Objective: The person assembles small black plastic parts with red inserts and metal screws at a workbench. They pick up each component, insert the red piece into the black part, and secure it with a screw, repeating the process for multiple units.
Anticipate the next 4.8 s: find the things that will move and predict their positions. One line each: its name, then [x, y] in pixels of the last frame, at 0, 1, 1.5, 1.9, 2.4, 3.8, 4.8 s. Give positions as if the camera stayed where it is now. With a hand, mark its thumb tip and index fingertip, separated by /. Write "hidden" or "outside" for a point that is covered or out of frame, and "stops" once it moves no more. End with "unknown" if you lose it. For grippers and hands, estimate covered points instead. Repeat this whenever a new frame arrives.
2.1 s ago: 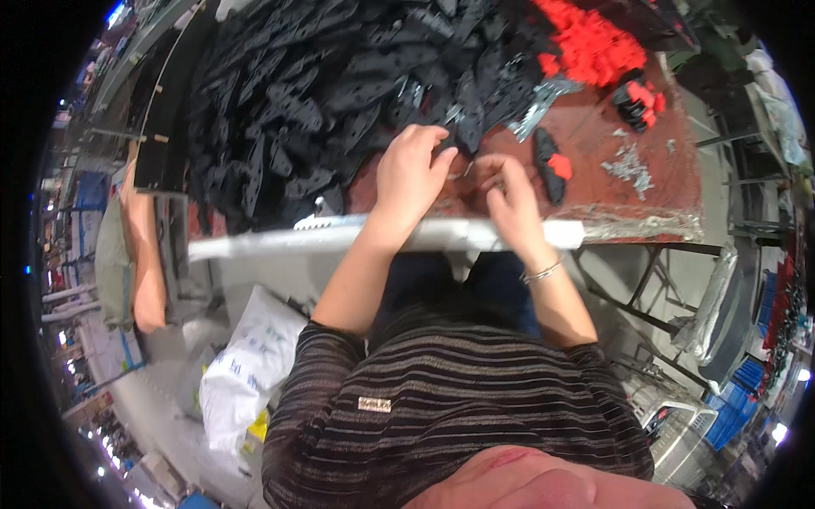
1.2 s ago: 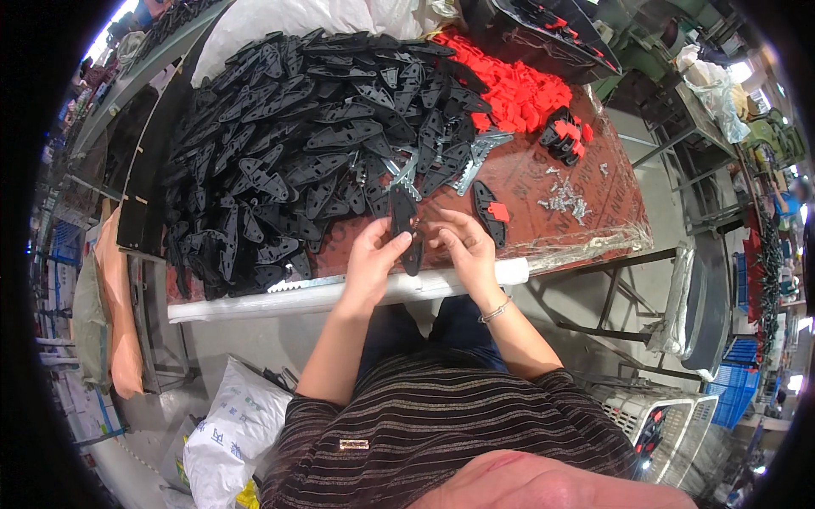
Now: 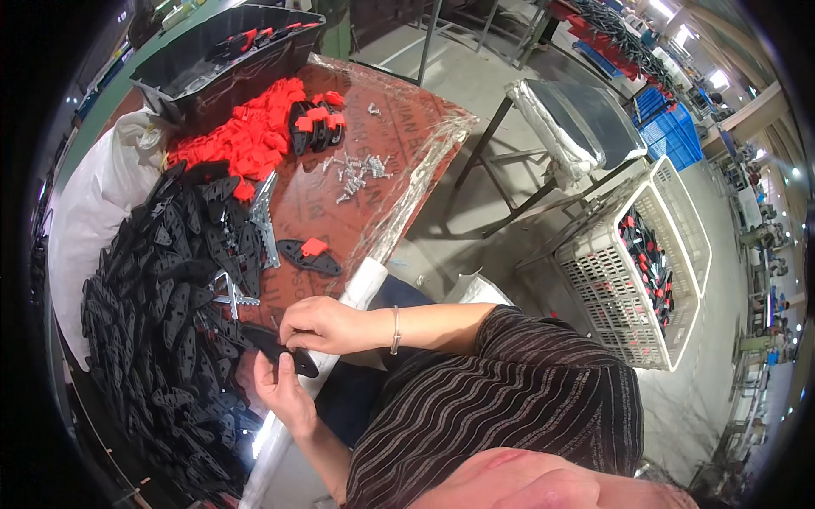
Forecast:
black plastic plate: [280, 350] [300, 338] [284, 354] [277, 351] [277, 354] [291, 341] [292, 334]
small metal spring: hidden [313, 324] [291, 345] [286, 343] [282, 345] hidden hidden
left hand: [284, 356]/[271, 337] [287, 350]/[284, 330] [279, 350]/[274, 340] [273, 351]/[269, 343] [278, 355]/[265, 344] [300, 342]/[277, 322] [308, 348]/[268, 323]
right hand: [293, 346]/[291, 339] [313, 337]/[300, 329] [279, 200]/[264, 191] [280, 170]/[274, 167] [282, 149]/[278, 139] [258, 320]/[239, 309] [261, 302]/[256, 330]

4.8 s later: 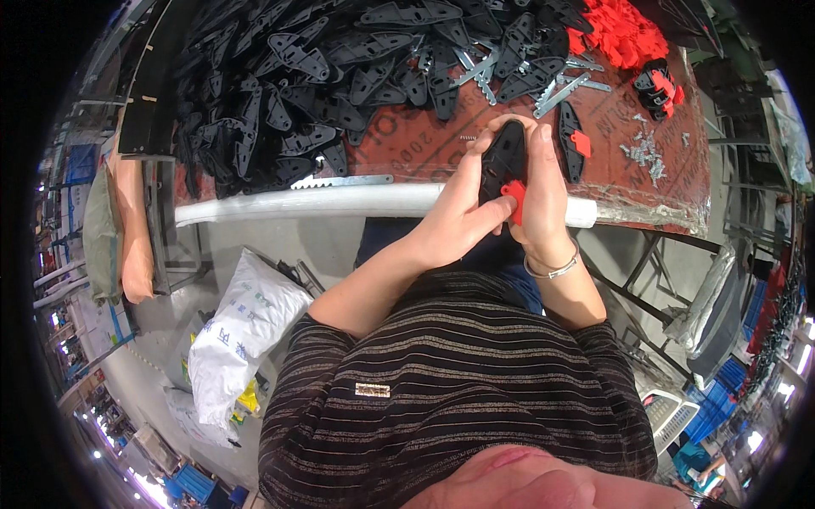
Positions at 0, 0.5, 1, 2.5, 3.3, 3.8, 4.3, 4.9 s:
black plastic plate: [502, 165] [503, 169] [516, 160] [573, 138] stops
black plastic plate: hidden hidden hidden [416, 129] [415, 157] [409, 149] [399, 153] [370, 158]
red plastic insert: [513, 199] [499, 189] hidden [588, 136] stops
left hand: [508, 196]/[498, 133] [513, 199]/[498, 128] [503, 173]/[508, 146] [406, 134]/[447, 168] [417, 160]/[417, 143] [410, 149]/[409, 129] [395, 147]/[396, 129] [365, 152]/[375, 141]
right hand: [545, 125]/[495, 125] [537, 119]/[493, 139] [525, 159]/[534, 132] [450, 148]/[435, 114] [472, 144]/[472, 134] [451, 144]/[453, 130] [462, 137]/[463, 130] [479, 116]/[482, 103]

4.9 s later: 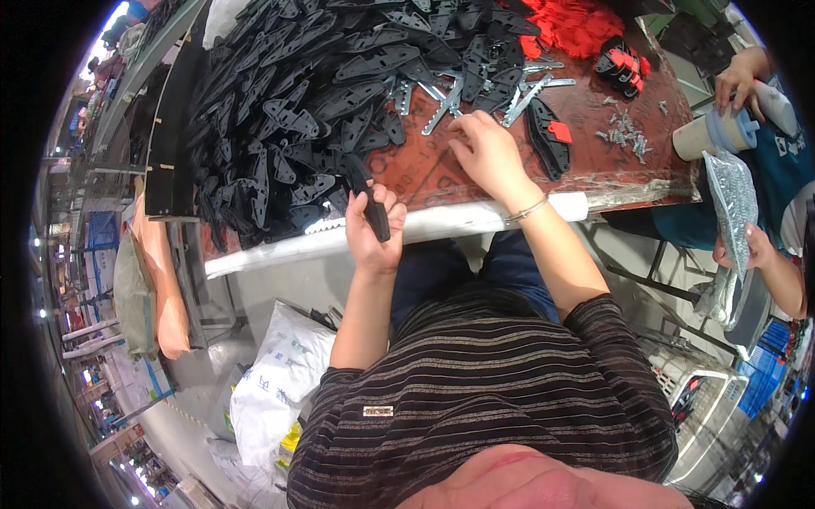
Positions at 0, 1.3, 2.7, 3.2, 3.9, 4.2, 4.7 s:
black plastic plate: [368, 197] [447, 183] [460, 192] [461, 202] [457, 222] [459, 190] [442, 155]
small metal spring: hidden [475, 177] [471, 191] [472, 202] [466, 215] [476, 189] [456, 146]
left hand: [363, 193]/[370, 182] [447, 186]/[454, 174] [463, 197]/[469, 192] [463, 202]/[468, 198] [463, 217]/[468, 209] [457, 188]/[464, 180] [445, 161]/[448, 149]
right hand: [457, 142]/[457, 129] [490, 183]/[487, 176] [478, 205]/[485, 198] [479, 218]/[482, 207] [474, 228]/[481, 224] [509, 194]/[512, 188] [560, 58]/[568, 51]

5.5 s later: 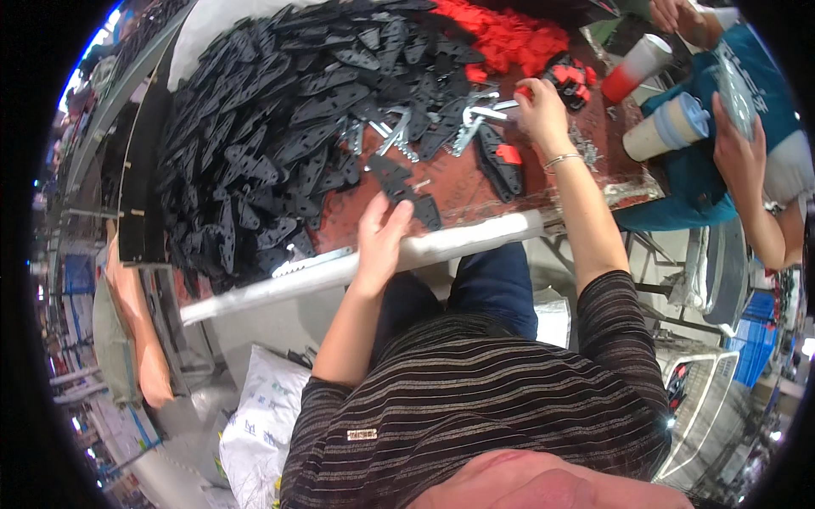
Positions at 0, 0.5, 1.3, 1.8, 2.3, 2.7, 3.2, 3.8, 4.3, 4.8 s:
black plastic plate: [404, 192] [442, 214] [427, 220] [430, 218] [427, 207] [419, 215] [422, 213] [433, 214] [448, 224] [454, 223]
red plastic insert: [523, 93] [490, 180] [464, 205] [454, 209] [444, 212] [448, 221] [468, 216] [455, 215] [459, 234] [460, 222]
small metal spring: [422, 185] [448, 202] [442, 215] hidden hidden hidden hidden hidden hidden hidden
left hand: [407, 204]/[412, 191] [413, 215]/[429, 195] [430, 219]/[416, 184] [427, 225]/[422, 210] [415, 223]/[419, 214] [417, 224]/[406, 193] [419, 220]/[409, 201] [432, 219]/[429, 200] [441, 230]/[445, 209] [450, 245]/[444, 211]
right hand: [521, 94]/[523, 86] [487, 181]/[483, 168] [467, 209]/[467, 190] [460, 209]/[454, 197] [447, 209]/[439, 198] [436, 221]/[436, 210] [448, 218]/[452, 209] [443, 214]/[448, 197] [455, 198]/[441, 166] [445, 215]/[441, 191]

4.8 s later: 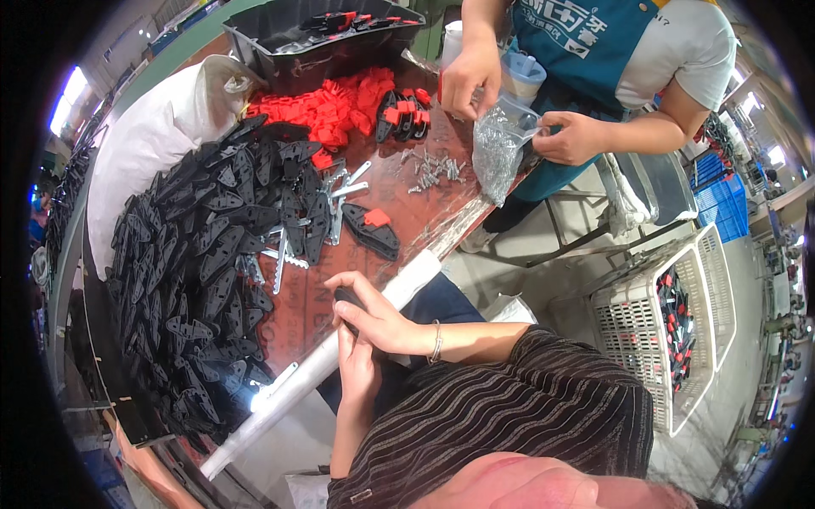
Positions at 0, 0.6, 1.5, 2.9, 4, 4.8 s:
black plastic plate: [349, 309] [344, 296] [371, 221] [358, 239] stops
red plastic insert: [359, 303] [352, 290] [377, 207] [368, 232] stops
left hand: [364, 324]/[349, 297] [340, 295]/[345, 280] [358, 268]/[350, 250] [357, 273]/[349, 253] [343, 295]/[341, 286] [305, 296]/[295, 283]
right hand: [339, 307]/[329, 287] [377, 282]/[369, 262] [382, 212]/[377, 196] [392, 219]/[395, 200] [340, 289]/[345, 279] [331, 292]/[335, 287]

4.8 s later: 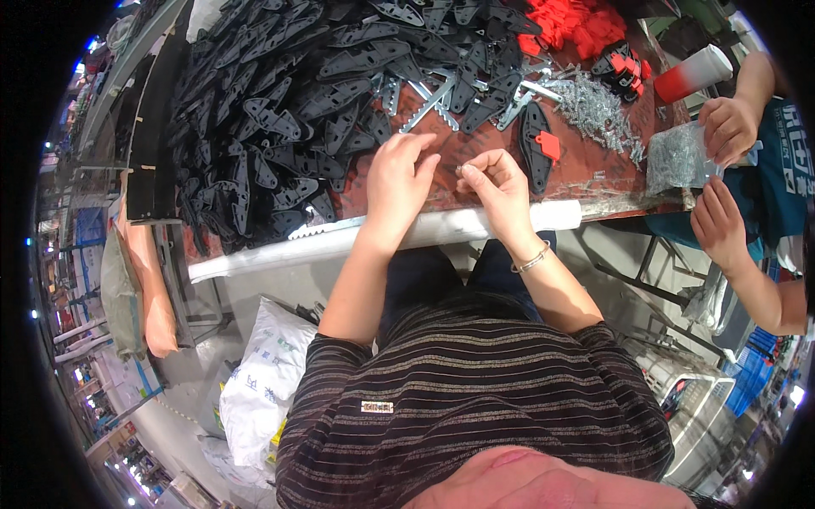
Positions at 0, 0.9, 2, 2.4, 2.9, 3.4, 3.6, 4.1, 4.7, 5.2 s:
black plastic plate: hidden [445, 135] [466, 161] [429, 179] [428, 160] [425, 164] [422, 167] [434, 173] [429, 187] [436, 194]
red plastic insert: hidden hidden hidden hidden hidden [504, 188] [496, 181] [489, 179] [472, 189] [483, 200]
small metal spring: [461, 171] [473, 154] [494, 175] [469, 165] [443, 155] [444, 159] [440, 164] [451, 170] [452, 186] [455, 190]
left hand: [434, 155]/[432, 135] [450, 149]/[449, 132] [440, 170]/[455, 158] [432, 171]/[439, 162] [432, 161]/[429, 136] [430, 169]/[427, 145] [423, 181]/[430, 167] [436, 185]/[419, 151] [444, 190]/[430, 171] [453, 198]/[442, 182]
right hand: [466, 170]/[472, 167] [483, 161]/[489, 156] [476, 196]/[484, 176] [519, 132]/[513, 109] [546, 40]/[557, 25] [492, 196]/[488, 178] [494, 191]/[480, 167] [494, 176]/[493, 156] [471, 194]/[478, 178] [470, 202]/[480, 185]

